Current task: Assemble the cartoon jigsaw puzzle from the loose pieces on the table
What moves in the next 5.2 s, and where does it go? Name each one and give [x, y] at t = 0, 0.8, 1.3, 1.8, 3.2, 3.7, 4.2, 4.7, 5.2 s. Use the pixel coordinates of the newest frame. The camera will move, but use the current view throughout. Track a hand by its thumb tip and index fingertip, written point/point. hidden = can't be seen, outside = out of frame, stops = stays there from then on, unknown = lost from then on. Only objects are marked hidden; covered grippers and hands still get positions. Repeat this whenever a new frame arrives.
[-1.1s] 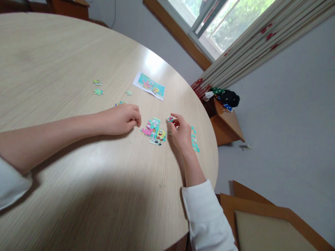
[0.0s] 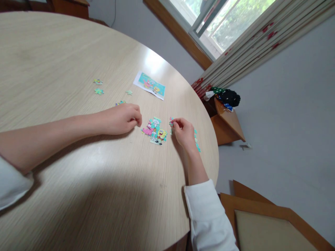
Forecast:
right hand: [174, 122]/[170, 123] [181, 121]/[177, 121] [185, 125]/[182, 125] [184, 126]/[183, 128] [185, 125]/[185, 129] [184, 126]/[186, 129] [183, 126]/[185, 129] [183, 126]/[184, 129] [189, 127]/[186, 126]

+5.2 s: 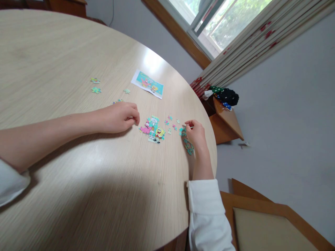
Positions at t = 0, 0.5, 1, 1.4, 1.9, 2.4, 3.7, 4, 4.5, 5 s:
teal puzzle piece: [170, 118] [170, 118] [170, 118] [170, 118] [173, 121] [171, 122] [172, 123] [173, 121] [176, 121] [176, 121]
right hand: [188, 126]/[184, 125] [190, 128]/[188, 127] [178, 121]/[173, 117] [173, 125]/[168, 118] [173, 124]/[172, 118] [171, 124]/[170, 121] [171, 124]/[170, 121] [172, 123]/[171, 120] stops

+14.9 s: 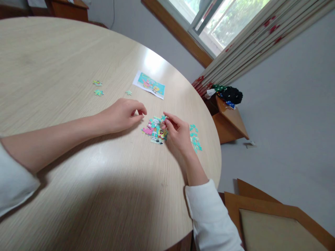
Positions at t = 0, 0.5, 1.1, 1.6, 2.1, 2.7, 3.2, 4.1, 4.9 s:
teal puzzle piece: [164, 119] [154, 120] [152, 120] [147, 118] stops
left hand: [144, 116]/[145, 117] [149, 122]/[154, 118] [149, 123]/[152, 120] [145, 121]/[146, 118] stops
right hand: [164, 120]/[160, 113] [154, 121]/[155, 115] [153, 120]/[154, 115] [163, 119]/[157, 115] [162, 122]/[154, 120] [161, 122]/[153, 121] [159, 122]/[153, 121] stops

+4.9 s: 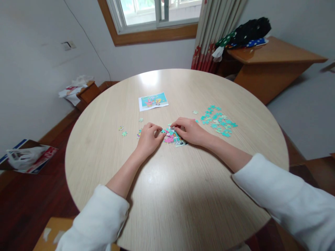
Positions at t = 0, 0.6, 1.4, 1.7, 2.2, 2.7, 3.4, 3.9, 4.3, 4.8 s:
left hand: [163, 133]/[163, 132] [164, 134]/[163, 132] [163, 134]/[163, 131] [163, 134]/[163, 131] [163, 133]/[163, 132] [158, 133]/[164, 134] [158, 134]/[167, 134] [155, 133]/[163, 132] [146, 129]/[154, 127] [131, 125]/[138, 122]

